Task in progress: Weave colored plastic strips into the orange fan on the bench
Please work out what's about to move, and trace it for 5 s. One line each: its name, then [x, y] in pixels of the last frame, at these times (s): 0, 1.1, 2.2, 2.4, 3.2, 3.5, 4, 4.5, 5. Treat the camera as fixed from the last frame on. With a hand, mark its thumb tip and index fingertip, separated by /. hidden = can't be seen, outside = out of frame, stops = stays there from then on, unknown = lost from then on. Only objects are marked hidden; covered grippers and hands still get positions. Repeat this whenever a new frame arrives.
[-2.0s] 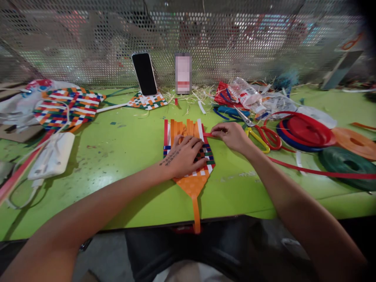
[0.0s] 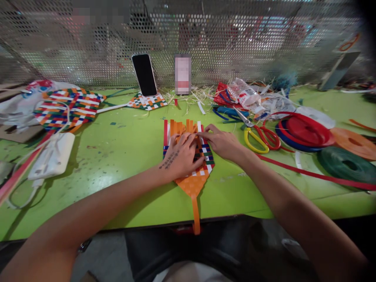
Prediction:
long red plastic strip: [288, 166] [290, 176] [293, 163] [294, 166] [293, 174] [294, 175] [294, 177] [292, 172] [293, 176]
right hand: [209, 139]/[196, 134] [207, 137]/[196, 132] [208, 136]/[205, 133] [206, 135]/[205, 132] [207, 133]/[204, 132] [205, 133]/[203, 131] [202, 135]/[204, 132] [197, 139]/[208, 131] [208, 128]/[209, 124]

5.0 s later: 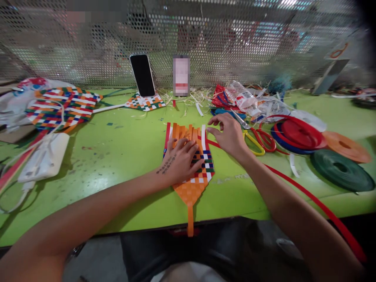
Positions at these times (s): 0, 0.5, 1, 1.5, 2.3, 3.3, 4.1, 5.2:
long red plastic strip: [288, 179] [283, 175] [259, 165] [273, 172] [273, 166] stops
right hand: [206, 130]/[207, 126] [197, 139]/[198, 140] [197, 138]/[201, 139] [197, 139]/[199, 139] [197, 140]/[191, 140] [195, 139]/[190, 138] stops

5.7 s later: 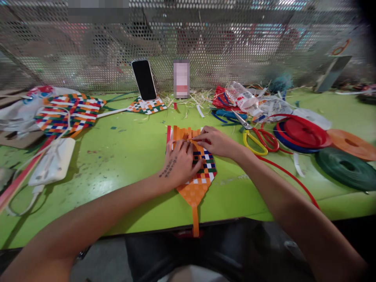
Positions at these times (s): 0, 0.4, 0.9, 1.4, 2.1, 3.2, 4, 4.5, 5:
long red plastic strip: [275, 164] [275, 164] [277, 162] [278, 162] [279, 162] [278, 162] [258, 153] [261, 156] [261, 157]
left hand: [204, 157]/[196, 146] [203, 158]/[196, 146] [203, 157]/[195, 145] [202, 157]/[195, 146] [203, 158]/[196, 146] [188, 146]/[187, 145] stops
right hand: [197, 142]/[191, 140] [197, 142]/[191, 141] [197, 142]/[191, 141] [196, 143]/[190, 141] [195, 143]/[189, 142] [190, 139]/[187, 140] [188, 138]/[185, 139] [188, 135]/[183, 137] [191, 140]/[183, 143]

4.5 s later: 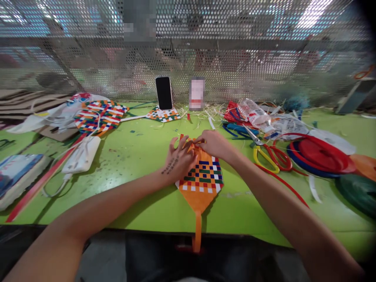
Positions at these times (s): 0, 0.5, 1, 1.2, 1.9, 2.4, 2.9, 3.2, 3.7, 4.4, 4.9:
long red plastic strip: [271, 173] [271, 174] [270, 173] [268, 172] [270, 172] [272, 173] [270, 172] [271, 172] [265, 165] [265, 163] [267, 162]
left hand: [194, 155]/[196, 154] [196, 155]/[196, 155] [196, 156]/[196, 155] [196, 155]/[195, 154] [187, 138]/[189, 137] [189, 140]/[189, 140] [189, 140]/[190, 136] [185, 150]/[186, 139] [185, 150]/[185, 148] stops
right hand: [199, 144]/[194, 145] [201, 149]/[192, 151] [198, 148]/[192, 150] [199, 150]/[191, 151] [198, 151]/[193, 154] [197, 151]/[194, 156] [196, 152]/[192, 153] [197, 152]/[189, 146] [193, 146]/[190, 147] stops

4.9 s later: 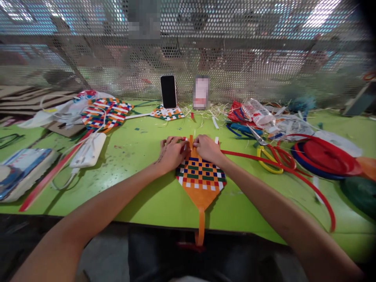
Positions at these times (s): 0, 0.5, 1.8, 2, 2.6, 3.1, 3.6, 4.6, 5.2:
long red plastic strip: [270, 162] [269, 161] [267, 161] [266, 161] [264, 160] [266, 161] [265, 160] stops
left hand: [188, 148]/[190, 145] [188, 146]/[190, 145] [186, 142]/[187, 143] [182, 143]/[186, 139] [183, 145]/[188, 136] [185, 141]/[188, 139] [187, 136]/[188, 137] [182, 144]/[185, 142] [182, 144]/[186, 143]

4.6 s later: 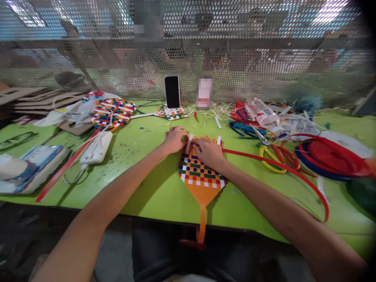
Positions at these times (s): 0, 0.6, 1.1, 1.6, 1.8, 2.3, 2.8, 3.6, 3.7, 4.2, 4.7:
orange woven fan: [203, 171] [203, 171] [203, 171] [203, 171] [202, 171] [206, 164] [206, 160] [206, 161] [204, 161] [204, 161] [201, 160]
long red plastic strip: [267, 160] [266, 158] [265, 157] [258, 156] [254, 154] [251, 146] [243, 147] [248, 147] [247, 147] [242, 147] [244, 148]
left hand: [185, 143]/[188, 141] [185, 143]/[189, 142] [184, 142]/[188, 141] [181, 139]/[189, 139] [178, 140]/[188, 141] [178, 140]/[180, 141] [174, 137]/[174, 139] [176, 137]/[178, 136] [177, 137]/[180, 133] [177, 138]/[182, 140] [178, 138]/[184, 140]
right hand: [195, 144]/[191, 142] [196, 144]/[196, 141] [195, 144]/[196, 142] [197, 145]/[196, 143] [195, 144]/[196, 142] [203, 149]/[209, 151] [205, 156]/[211, 157] [212, 152]/[219, 150] [221, 143]/[226, 141] [234, 146]/[232, 144] [203, 164]/[216, 163]

